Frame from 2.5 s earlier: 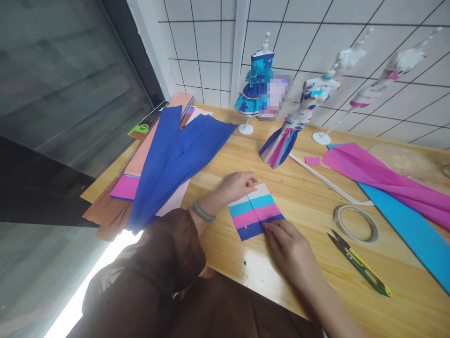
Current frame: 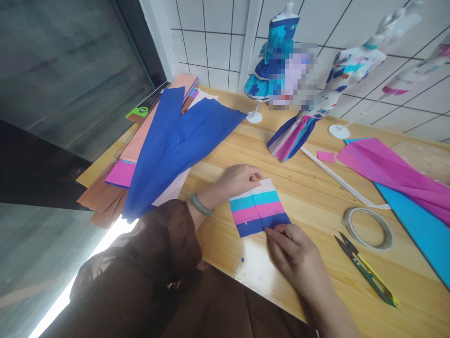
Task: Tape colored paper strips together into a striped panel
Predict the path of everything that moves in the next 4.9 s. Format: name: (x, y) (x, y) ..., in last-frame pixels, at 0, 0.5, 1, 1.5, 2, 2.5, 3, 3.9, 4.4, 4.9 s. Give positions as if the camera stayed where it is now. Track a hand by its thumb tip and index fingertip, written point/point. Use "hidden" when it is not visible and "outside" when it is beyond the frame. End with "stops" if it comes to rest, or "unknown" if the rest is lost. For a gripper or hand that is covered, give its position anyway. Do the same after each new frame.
striped paper panel with a speck on its blue stripe: (247, 213) (247, 213) (247, 213) (247, 213) (247, 213) (242, 209) (241, 207) (242, 210) (241, 210) (238, 207)
striped paper panel: (270, 204) (268, 204) (269, 204) (269, 202) (266, 201) (266, 200) (264, 199) stops
left hand: (258, 184)/(260, 181) (251, 169)/(253, 170) (255, 185)/(252, 182) (255, 185)/(254, 185) (249, 183)/(257, 177) (248, 180)/(256, 175) (247, 173)/(245, 176) (253, 184)/(250, 178) (252, 185)/(250, 177) (249, 177)/(249, 176)
right hand: (272, 240)/(264, 232) (271, 241)/(264, 231) (279, 235)/(274, 223) (283, 220)/(284, 208) (281, 223)/(281, 211) (260, 234)/(256, 223) (260, 234)/(256, 223) (260, 235)/(254, 223) (260, 236)/(252, 224) (262, 234)/(249, 220)

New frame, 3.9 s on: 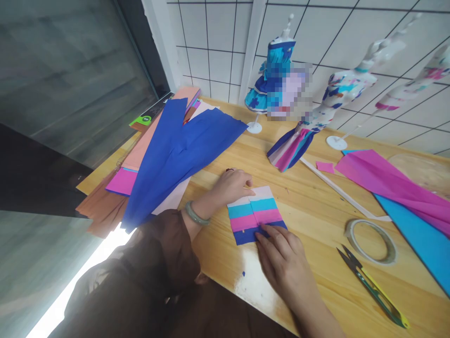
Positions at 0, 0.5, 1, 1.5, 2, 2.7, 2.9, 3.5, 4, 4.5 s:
striped paper panel with a speck on its blue stripe: (243, 220) (242, 220) (239, 217) (274, 200) (279, 201) (276, 201) (273, 201) stops
striped paper panel: (266, 209) (266, 210) (262, 209) (277, 240) (286, 233) (287, 233) (288, 234) (285, 233) stops
left hand: (254, 194)/(251, 187) (253, 194)/(251, 187) (250, 186)/(250, 185) (263, 170)/(281, 204) (277, 222)/(279, 215) (271, 218)/(269, 216) (262, 201)/(248, 208) (267, 222)/(265, 213) stops
right hand: (262, 247)/(255, 234) (262, 248)/(253, 236) (264, 246)/(251, 231) (309, 220)/(300, 205) (307, 208)/(299, 205) (302, 212)/(297, 207) (295, 203)/(287, 200) (291, 198)/(287, 199) (286, 200)/(283, 202) (284, 200)/(280, 200)

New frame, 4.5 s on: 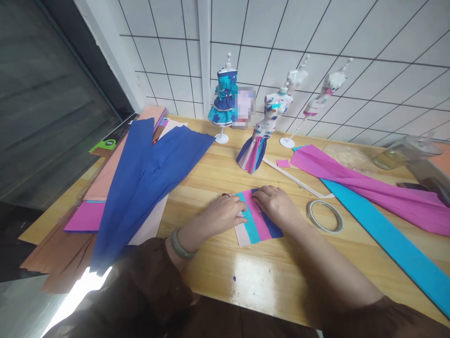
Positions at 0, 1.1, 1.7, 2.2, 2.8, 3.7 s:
left hand: (246, 221)/(244, 215) (242, 207)/(238, 204) (236, 200)/(239, 201) (239, 194)/(244, 186) (242, 194)/(241, 183) (239, 193)/(239, 185)
right hand: (256, 199)/(254, 200) (298, 197)/(292, 187) (267, 193)/(267, 182) (270, 193)/(268, 182) (267, 197)/(267, 183) (272, 193)/(267, 185)

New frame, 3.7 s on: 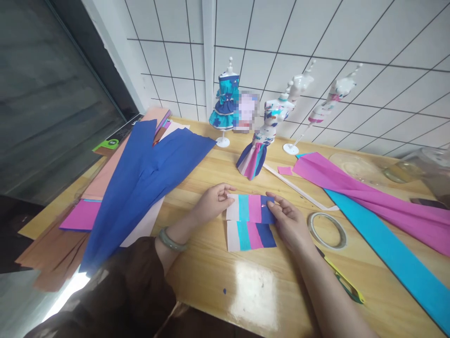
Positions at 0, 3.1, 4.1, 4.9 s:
striped paper panel with a speck on its blue stripe: (250, 208) (241, 208) (241, 208) (233, 216)
striped paper panel: (250, 236) (250, 236) (243, 234) (273, 216)
left hand: (235, 201)/(236, 191) (230, 205)/(228, 197) (231, 201)/(231, 191) (222, 211)/(229, 194)
right hand: (270, 203)/(266, 193) (259, 283)/(230, 241) (265, 238)/(265, 215) (295, 222)/(302, 203)

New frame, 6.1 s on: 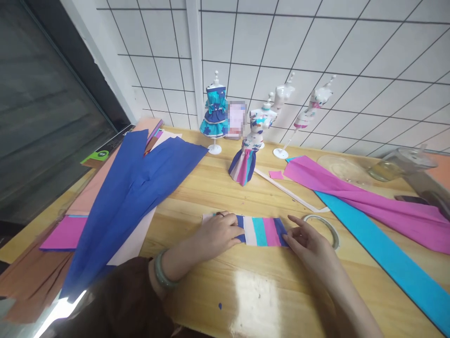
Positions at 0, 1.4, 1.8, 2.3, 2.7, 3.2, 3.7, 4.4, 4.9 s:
striped paper panel with a speck on its blue stripe: (226, 228) (223, 230) (223, 231) (222, 231) (222, 232) (223, 229) (225, 231) (225, 240) (226, 238)
left hand: (240, 242)/(243, 237) (243, 242)/(237, 239) (241, 244)/(236, 241) (242, 244)/(236, 242) (243, 243)/(238, 239) (234, 220)/(237, 221) (234, 225)/(233, 219) (237, 223)/(237, 221) (235, 218)/(236, 219)
right hand: (285, 233)/(287, 217) (284, 230)/(286, 218) (286, 231)/(286, 219) (290, 228)/(291, 220) (293, 228)/(292, 220) (258, 251)/(255, 239) (263, 246)/(256, 243) (301, 229)/(299, 223) (309, 237)/(304, 221)

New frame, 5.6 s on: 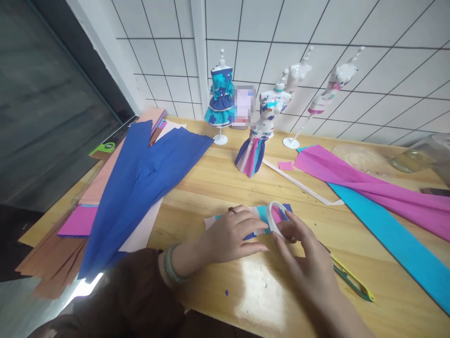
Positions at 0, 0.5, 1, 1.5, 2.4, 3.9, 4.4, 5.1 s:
roll of white tape: (281, 222) (277, 219) (284, 214) (287, 218) (285, 253) (261, 196) (245, 194) (244, 191)
left hand: (270, 251)/(268, 230) (254, 235)/(268, 232) (249, 223)/(259, 212) (254, 221)/(258, 211) (256, 314)/(280, 272) (267, 273)/(268, 212) (258, 230)/(257, 205) (256, 228)/(253, 199)
right hand: (278, 238)/(287, 211) (274, 242)/(274, 223) (285, 234)/(289, 215) (289, 236)/(292, 219) (296, 247)/(296, 219) (264, 249)/(266, 259) (259, 243)/(257, 251) (261, 248)/(256, 239)

